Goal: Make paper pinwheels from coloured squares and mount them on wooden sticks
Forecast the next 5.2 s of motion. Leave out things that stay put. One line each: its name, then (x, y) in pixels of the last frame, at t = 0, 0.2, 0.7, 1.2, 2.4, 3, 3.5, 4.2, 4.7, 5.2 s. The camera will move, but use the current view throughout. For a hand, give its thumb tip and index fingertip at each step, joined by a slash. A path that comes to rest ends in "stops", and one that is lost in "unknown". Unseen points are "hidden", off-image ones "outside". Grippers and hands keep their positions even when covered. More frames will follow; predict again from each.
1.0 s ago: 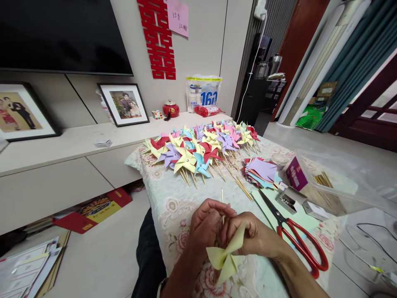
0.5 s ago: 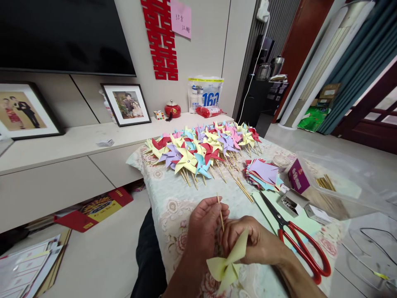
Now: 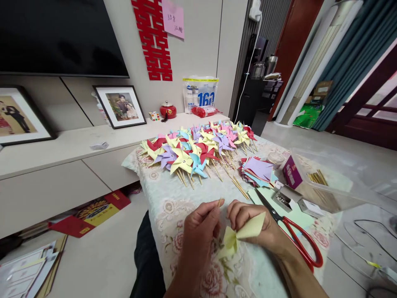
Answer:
yellow paper pinwheel: (239, 235) (243, 226) (246, 229) (246, 229) (243, 230) (244, 230) (246, 233) (251, 236) (237, 225) (223, 215)
wooden stick: (224, 210) (228, 209) (233, 215) (233, 216) (230, 217) (232, 218) (234, 220) (234, 224) hidden hidden
left hand: (224, 207)/(223, 202) (231, 215)/(229, 211) (235, 218)/(235, 214) (236, 219)/(235, 218) (232, 217)/(228, 219) (230, 219)/(230, 220) (234, 222)/(233, 222) (231, 227)/(235, 228) (228, 231)/(232, 226) (233, 223)/(231, 214)
right hand: (238, 240)/(240, 237) (241, 227)/(239, 226) (242, 222)/(237, 222) (242, 221)/(237, 221) (239, 222)/(236, 223) (241, 223)/(237, 225) (242, 225)/(239, 224) (244, 227)/(238, 223) (240, 220)/(236, 222) (234, 209)/(229, 202)

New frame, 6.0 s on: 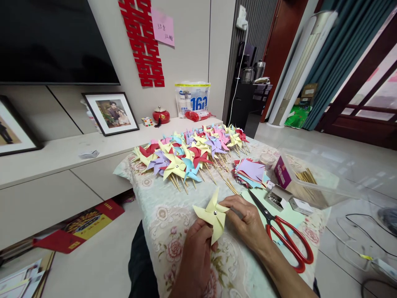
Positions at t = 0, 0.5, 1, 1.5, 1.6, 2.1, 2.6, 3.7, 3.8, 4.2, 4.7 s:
yellow paper pinwheel: (214, 214) (212, 214) (206, 203) (208, 206) (208, 206) (211, 208) (213, 208) (231, 207) (230, 208) (205, 198) (206, 199)
wooden stick: hidden hidden (211, 241) (215, 237) (215, 237) (218, 237) (219, 238) (217, 227) (217, 225) (217, 222) (215, 220)
left hand: (218, 231)/(215, 235) (215, 230)/(217, 233) (213, 213)/(212, 209) (216, 214)/(215, 210) (216, 214)/(216, 214) (220, 215)/(220, 205) (227, 218)/(225, 209) (232, 222)/(229, 221) (233, 224)/(229, 221) (214, 205)/(214, 198) (214, 204)/(212, 198)
right hand: (226, 207)/(217, 207) (228, 206)/(221, 197) (233, 199)/(233, 200) (223, 209)/(217, 208) (222, 209)/(217, 208) (222, 217)/(217, 206) (222, 217)/(215, 212) (232, 208)/(232, 186) (232, 208)/(232, 187) (229, 202)/(225, 207) (213, 219)/(223, 227)

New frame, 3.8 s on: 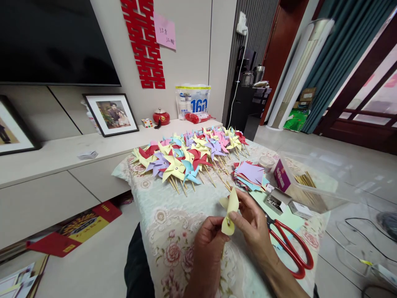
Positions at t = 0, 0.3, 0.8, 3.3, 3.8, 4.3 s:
yellow paper pinwheel: (230, 211) (205, 201) (206, 202) (232, 142) (225, 147) (225, 147)
wooden stick: (217, 229) (216, 225) (214, 223) (235, 157) (229, 160) hidden
left hand: (232, 228)/(228, 224) (214, 208)/(214, 201) (214, 207)/(212, 201) unknown
right hand: (232, 211)/(232, 190) (228, 205)/(224, 210) (213, 223)/(222, 231) (233, 158)/(234, 155) (229, 159)/(230, 156) (232, 152)/(233, 150)

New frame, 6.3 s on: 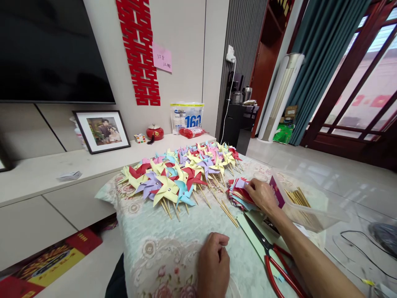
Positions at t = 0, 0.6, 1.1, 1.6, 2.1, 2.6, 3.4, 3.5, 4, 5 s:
purple paper square: (243, 185) (249, 190) (253, 183) (255, 184) (254, 178) (233, 194) (210, 222) (210, 223) (219, 211) (206, 232)
left hand: (219, 249)/(228, 244) (220, 250)/(228, 244) (220, 251)/(228, 245) (220, 251)/(229, 245) (221, 251)/(229, 245) (225, 248)/(227, 241) (207, 228)/(201, 221) (207, 228)/(201, 221) (209, 230)/(203, 227) (207, 230)/(201, 221)
right hand: (247, 185)/(249, 190) (250, 182)/(251, 190) (256, 177)/(257, 184) (258, 177)/(259, 184) (264, 176)/(265, 182) (248, 189)/(250, 197) (227, 212)/(224, 216) (223, 219)/(221, 214) (225, 216)/(226, 214) (227, 214)/(221, 208)

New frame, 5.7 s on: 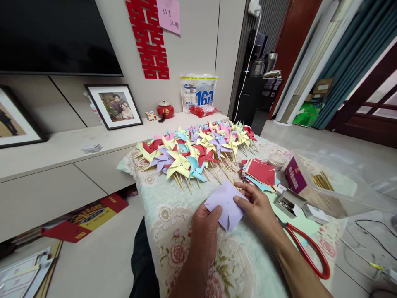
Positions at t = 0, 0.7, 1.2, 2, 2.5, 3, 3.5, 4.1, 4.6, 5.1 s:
purple paper square: (226, 205) (218, 217) (216, 215) (218, 208) (217, 205) (217, 205) (217, 207) (216, 208) (217, 206) (213, 194)
left hand: (226, 204)/(222, 196) (199, 218)/(205, 206) (209, 227)/(217, 210) (209, 209)/(212, 203) (208, 205)/(209, 200) (209, 207)/(210, 201) (219, 231)/(220, 213) (221, 236)/(218, 215) (218, 236)/(218, 218) (220, 199)/(219, 201)
right hand: (233, 197)/(234, 185) (232, 200)/(226, 198) (227, 217)/(221, 206) (225, 214)/(222, 209) (224, 205)/(223, 195) (224, 206)/(223, 196) (227, 205)/(225, 195) (228, 207)/(225, 195) (225, 210)/(223, 198) (223, 203)/(222, 196)

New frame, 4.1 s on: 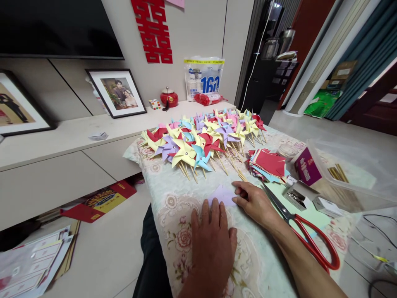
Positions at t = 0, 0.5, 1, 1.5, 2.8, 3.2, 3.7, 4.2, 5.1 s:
purple paper square: (222, 197) (223, 195) (220, 183) (229, 198) (224, 193) (223, 201) (223, 198) (227, 201) (228, 201)
left hand: (227, 224)/(224, 204) (224, 224)/(224, 207) (227, 189)/(225, 191) (229, 196)/(228, 198) (226, 196)/(222, 194) (217, 211)/(217, 200) (220, 225)/(225, 210) stops
right hand: (234, 197)/(231, 185) (231, 200)/(229, 188) (230, 193)/(228, 186) (230, 194)/(228, 187) (230, 194)/(230, 188) (228, 199)/(224, 186) (229, 202)/(224, 190) (238, 205)/(228, 186) (238, 193)/(233, 186)

